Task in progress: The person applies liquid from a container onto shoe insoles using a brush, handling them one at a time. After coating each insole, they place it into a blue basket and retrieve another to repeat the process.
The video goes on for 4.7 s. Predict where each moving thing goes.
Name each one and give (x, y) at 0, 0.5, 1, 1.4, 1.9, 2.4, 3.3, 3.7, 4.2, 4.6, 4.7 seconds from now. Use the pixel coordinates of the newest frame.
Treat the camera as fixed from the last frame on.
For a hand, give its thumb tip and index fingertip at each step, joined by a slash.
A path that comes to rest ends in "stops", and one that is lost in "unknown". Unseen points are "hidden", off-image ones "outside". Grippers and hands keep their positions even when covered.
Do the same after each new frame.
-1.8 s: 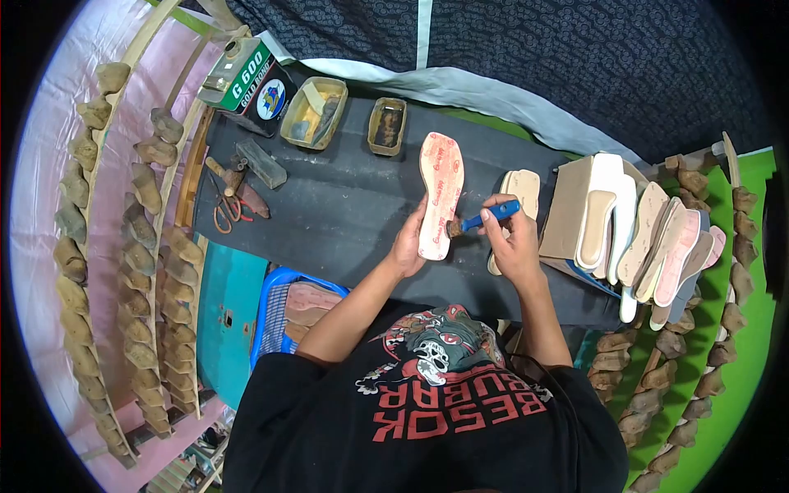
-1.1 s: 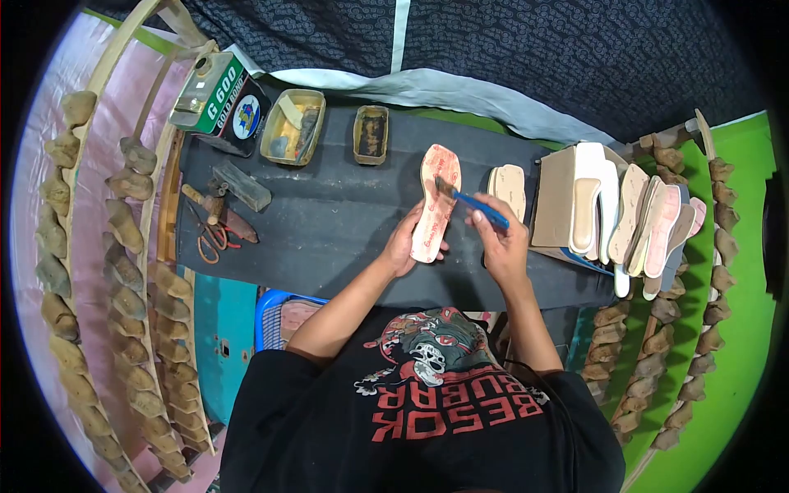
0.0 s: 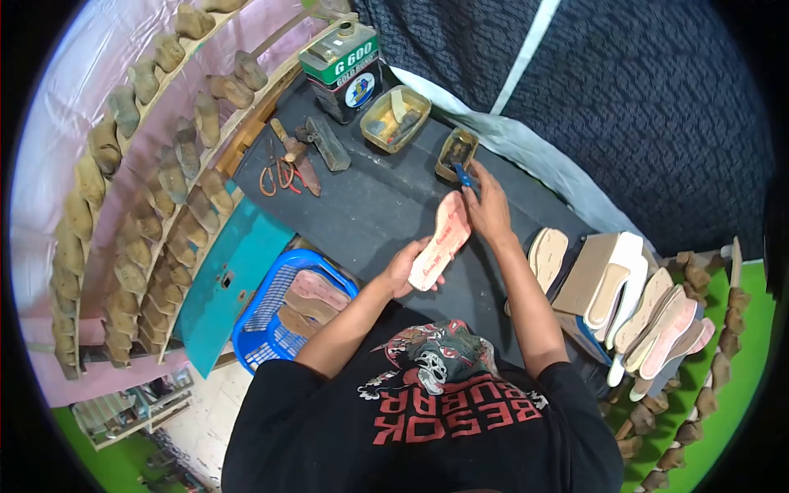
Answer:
pink insole with red print: (443, 240) (441, 268) (386, 290) (298, 303) (278, 337) (286, 325) (294, 322) stops
left hand: (426, 241)/(445, 241) (429, 280)/(438, 267) (382, 301)/(390, 286) (304, 318)/(306, 305) (290, 348)/(291, 342) (303, 332)/(304, 328) (334, 322)/(340, 317) (374, 296)/(389, 290) (496, 290)/(503, 279) (531, 289)/(527, 277) (531, 290)/(528, 277)
right hand: (470, 187)/(475, 161) (466, 241)/(471, 227) (400, 294)/(402, 255) (324, 314)/(316, 286) (289, 344)/(292, 333) (302, 337)/(301, 328) (365, 319)/(364, 313) (389, 326)/(381, 315) (521, 309)/(532, 291) (520, 316)/(541, 299) (522, 314)/(543, 299)

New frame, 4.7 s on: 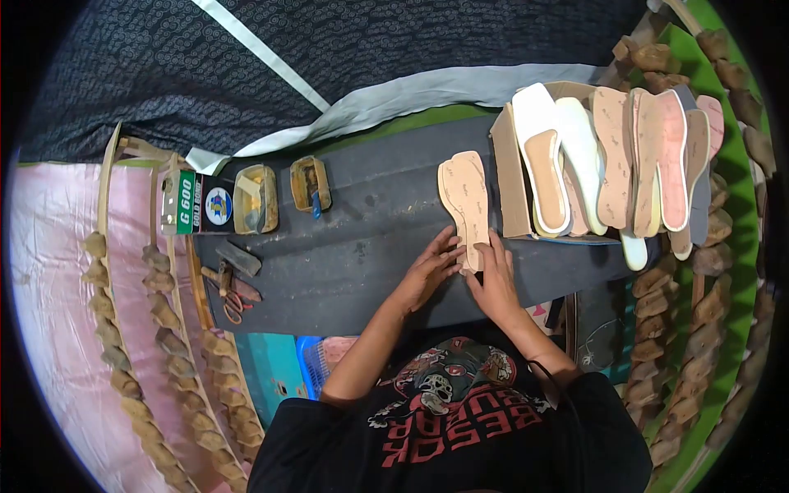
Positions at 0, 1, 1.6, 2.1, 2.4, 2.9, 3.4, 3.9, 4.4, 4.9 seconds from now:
blue-handled glue brush: (316, 201) (316, 201) (316, 201) (316, 203) (318, 195) (324, 183) (330, 187) (348, 176) (341, 180) (362, 187)
tan insole: (470, 211) (459, 240) (394, 244) (371, 263) (365, 255) (361, 263) (349, 263) (347, 254) (348, 253) (364, 251)
left hand: (448, 252)/(453, 231) (444, 250)/(463, 240) (377, 257)/(396, 239) (351, 279)/(371, 265) (347, 274)/(368, 263) (339, 283)/(359, 270) (326, 283)/(345, 269) (323, 275)/(343, 260) (325, 276)/(343, 260) (338, 274)/(355, 254)
right hand: (472, 272)/(480, 242) (438, 295)/(452, 285) (397, 239)/(399, 232) (321, 230)/(301, 196) (307, 207)/(301, 197) (307, 194)/(309, 186) (314, 196)/(316, 188) (335, 176)/(337, 175) (325, 182)/(328, 179) (346, 192)/(346, 189)

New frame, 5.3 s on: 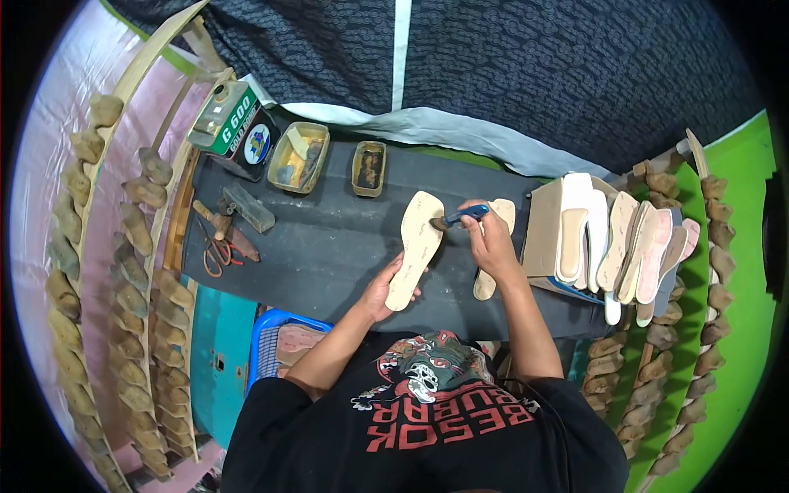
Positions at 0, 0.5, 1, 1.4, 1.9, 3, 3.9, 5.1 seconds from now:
blue-handled glue brush: (460, 217) (465, 222) (460, 214) (483, 209) (483, 211) (461, 227) (474, 212) (461, 240)
tan insole: (415, 250) (420, 257) (416, 258) (432, 257) (437, 260) (430, 255) (432, 258) (425, 256)
left hand: (399, 260)/(414, 248) (404, 269)/(419, 256) (400, 271)/(415, 256) (414, 267)/(429, 255) (418, 269)/(433, 257) (412, 268)/(428, 253) (414, 272)/(432, 257) (408, 269)/(427, 253)
right hand: (468, 212)/(467, 207) (468, 222)/(469, 215) (462, 214)/(463, 207) (486, 212)/(489, 205) (486, 214)/(491, 204) (461, 234)/(465, 222) (473, 218)/(480, 207) (465, 238)/(469, 230)

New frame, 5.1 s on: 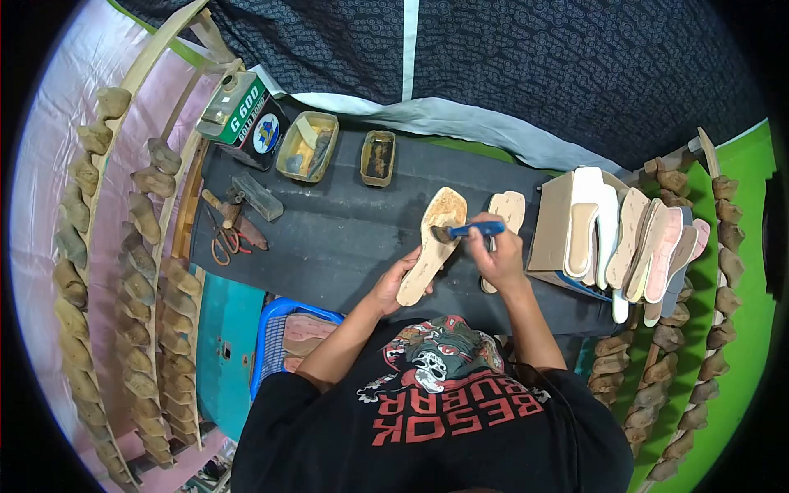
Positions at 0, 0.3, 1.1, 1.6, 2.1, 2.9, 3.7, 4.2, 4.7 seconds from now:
blue-handled glue brush: (469, 230) (475, 216) (388, 161) (396, 156) (419, 201) (420, 204) (447, 208) (468, 209) (462, 222)
tan insole: (433, 246) (428, 246) (375, 248) (374, 235) (385, 230) (389, 236) (410, 236) (416, 229) (418, 223)
left hand: (416, 259)/(435, 244) (411, 260)/(430, 244) (359, 264)/(379, 249) (358, 250)/(379, 236) (367, 245)/(387, 232) (368, 250)/(383, 234) (387, 247)/(400, 229) (392, 241)/(405, 222) (393, 233)/(407, 215)
right hand: (473, 229)/(477, 220) (476, 219)/(481, 208) (388, 162)/(392, 156) (398, 158)/(400, 152) (423, 200)/(423, 194) (421, 209)/(424, 200) (448, 212)/(453, 204) (471, 211)/(475, 205) (462, 226)/(468, 219)

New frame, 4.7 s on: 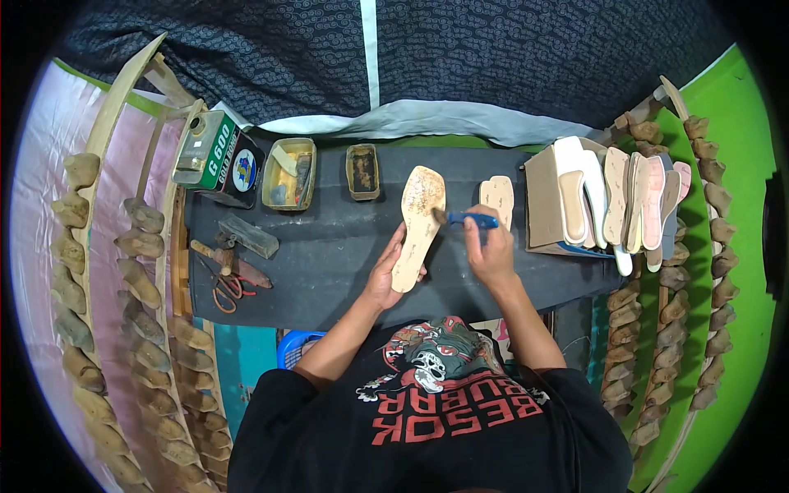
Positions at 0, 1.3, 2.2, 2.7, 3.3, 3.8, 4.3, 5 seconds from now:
blue-handled glue brush: (466, 218) (459, 228) (429, 250) (434, 243) (435, 235) (448, 228) (447, 234) (457, 224)
tan insole: (419, 228) (419, 233) (413, 231) (418, 231) (423, 238) (426, 237) (429, 238) (437, 238)
left hand: (398, 244)/(406, 223) (398, 249)/(405, 228) (393, 250)/(403, 227) (397, 249)/(406, 227) (401, 257)/(412, 233) (405, 255)/(416, 232) (406, 254)/(418, 233) (415, 257)/(426, 234)
right hand: (467, 222)/(471, 214) (460, 234)/(465, 222) (430, 258)/(432, 244) (436, 248)/(438, 235) (436, 247)/(438, 232) (448, 233)/(454, 222) (443, 234)/(448, 224) (455, 222)/(461, 213)

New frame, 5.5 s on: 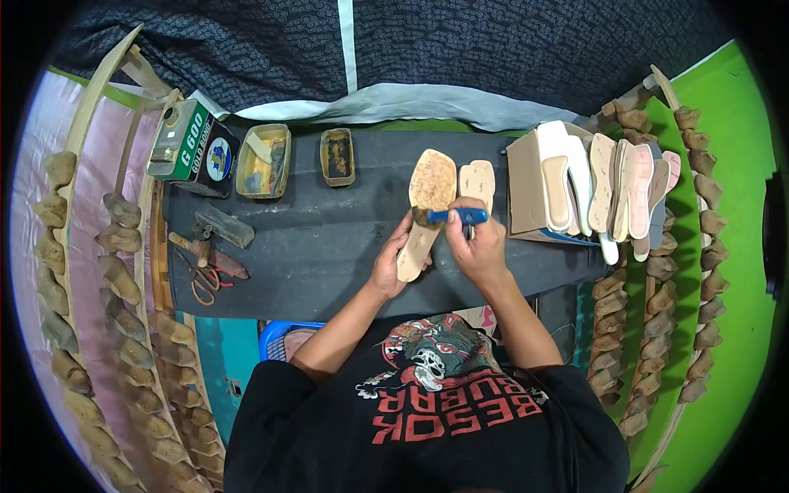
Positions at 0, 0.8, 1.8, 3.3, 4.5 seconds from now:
blue-handled glue brush: (451, 216) (447, 179) (352, 157) (447, 198) (464, 205)
tan insole: (427, 216) (386, 222) (350, 240) (401, 188) (407, 195)
left hand: (405, 236)/(416, 210) (375, 243)/(382, 217) (342, 263)/(349, 242) (386, 211)/(394, 189) (392, 224)/(398, 197)
right hand: (451, 214)/(455, 206) (450, 181)/(450, 171) (354, 160)/(355, 151) (443, 203)/(447, 191) (463, 209)/(468, 195)

